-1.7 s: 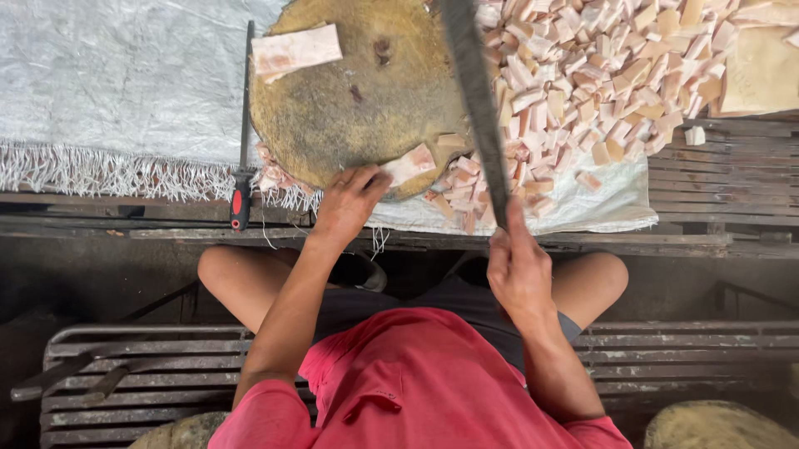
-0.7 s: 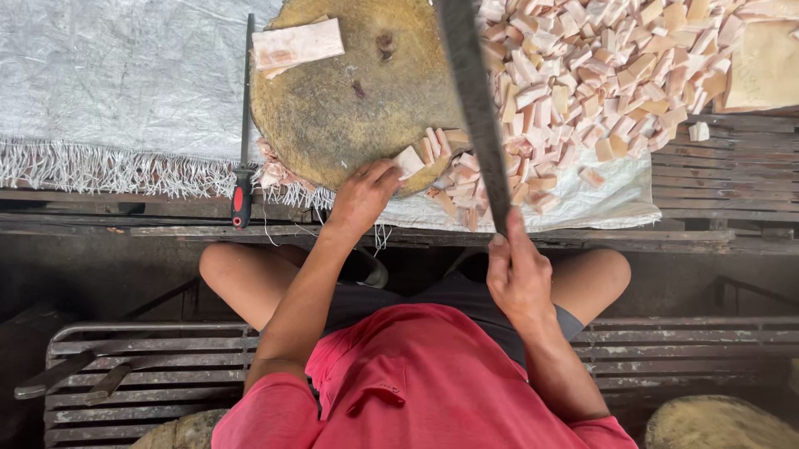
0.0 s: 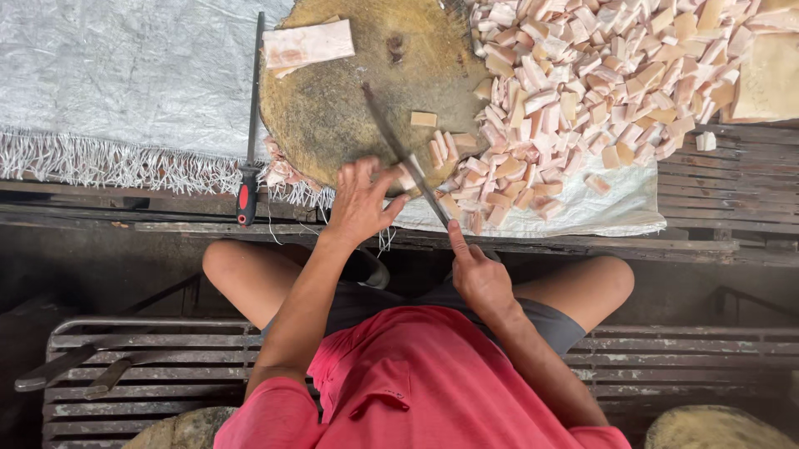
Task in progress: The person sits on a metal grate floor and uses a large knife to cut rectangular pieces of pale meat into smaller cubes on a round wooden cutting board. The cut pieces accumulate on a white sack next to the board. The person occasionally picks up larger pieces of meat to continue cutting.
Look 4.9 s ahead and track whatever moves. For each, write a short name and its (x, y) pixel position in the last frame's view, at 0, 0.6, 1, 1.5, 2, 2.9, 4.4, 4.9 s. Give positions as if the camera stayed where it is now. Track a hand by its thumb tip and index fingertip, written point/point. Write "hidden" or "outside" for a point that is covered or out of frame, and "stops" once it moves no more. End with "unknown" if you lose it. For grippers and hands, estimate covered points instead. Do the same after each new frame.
large machete knife: (421, 183) (430, 179) (490, 154) (494, 162) (509, 136) (464, 179) (446, 185) (447, 181)
pale pink meat strip: (308, 44) (308, 44) (333, 76) (399, 142) (425, 155) (413, 178) (412, 174) hidden
tan-skinned meat strip: hidden hidden (333, 41) (328, 63) (328, 63) (328, 63) (328, 63) (318, 61)
left hand: (407, 202)/(396, 175) (290, 88)/(272, 28) (329, 108)/(324, 62) (400, 146)/(394, 138) (410, 185)/(404, 150) (396, 195)/(401, 179) (398, 192)/(401, 182) (327, 89)/(296, 57)
right hand: (462, 259)/(457, 224) (478, 246)/(481, 209) (502, 217)/(513, 183) (502, 219)/(514, 185) (520, 233)/(537, 199) (495, 244)/(499, 205) (479, 261)/(482, 224) (483, 246)/(481, 212)

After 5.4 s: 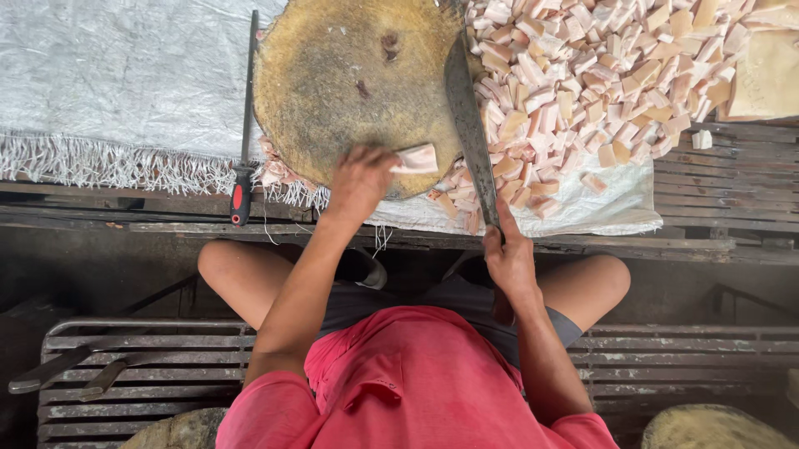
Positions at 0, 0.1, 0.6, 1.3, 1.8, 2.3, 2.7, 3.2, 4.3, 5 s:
large machete knife: (481, 172) (480, 171) (443, 180) (486, 145) (467, 152) (459, 150) (419, 181) (460, 165) (461, 100) (650, 214)
tan-skinned meat strip: (404, 161) (407, 163) (397, 169) (401, 174) (392, 173) (388, 172) (382, 176) hidden hidden hidden
left hand: (394, 166)/(398, 158) (400, 191)/(396, 169) (375, 200)/(375, 173) (377, 201)/(384, 184) (383, 197)/(388, 181) (381, 194)/(388, 182) (383, 195)/(383, 186) (386, 176)/(377, 154) (498, 136)/(504, 121) (713, 116)/(737, 96)
right hand: (493, 229)/(502, 195) (491, 235)/(502, 199) (472, 251)/(472, 213) (503, 239)/(515, 202) (492, 246)/(500, 211) (484, 247)/(492, 212) (456, 257)/(455, 220) (492, 231)/(493, 194) (465, 124)/(472, 103) (620, 239)/(639, 229)

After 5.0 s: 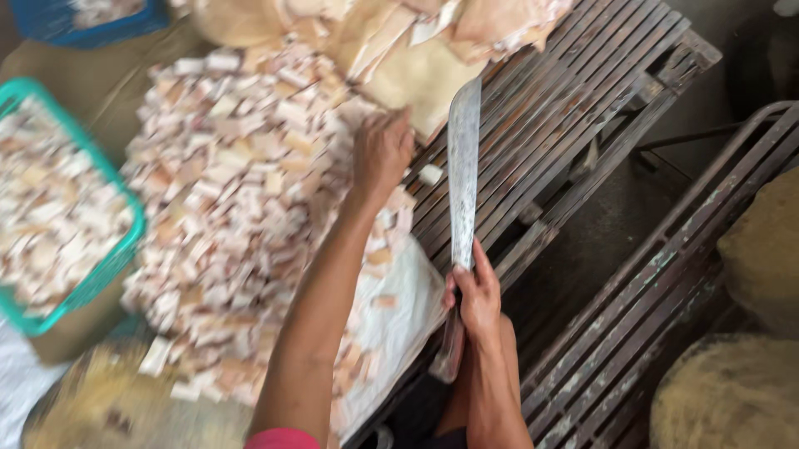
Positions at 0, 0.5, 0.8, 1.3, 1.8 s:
large machete knife: (462, 224) (473, 204) (470, 192) (473, 177) (488, 189)
large slab of pork skin: (434, 22) (434, 22) (441, 13) (422, 4) hidden
left hand: (410, 135)/(407, 110) (440, 45)/(430, 9) (446, 33)/(441, 28) outside unknown
right hand: (457, 270)/(472, 236) (469, 251)/(479, 225) (462, 235)/(474, 211) (462, 213)/(475, 196) (481, 223)/(489, 209)

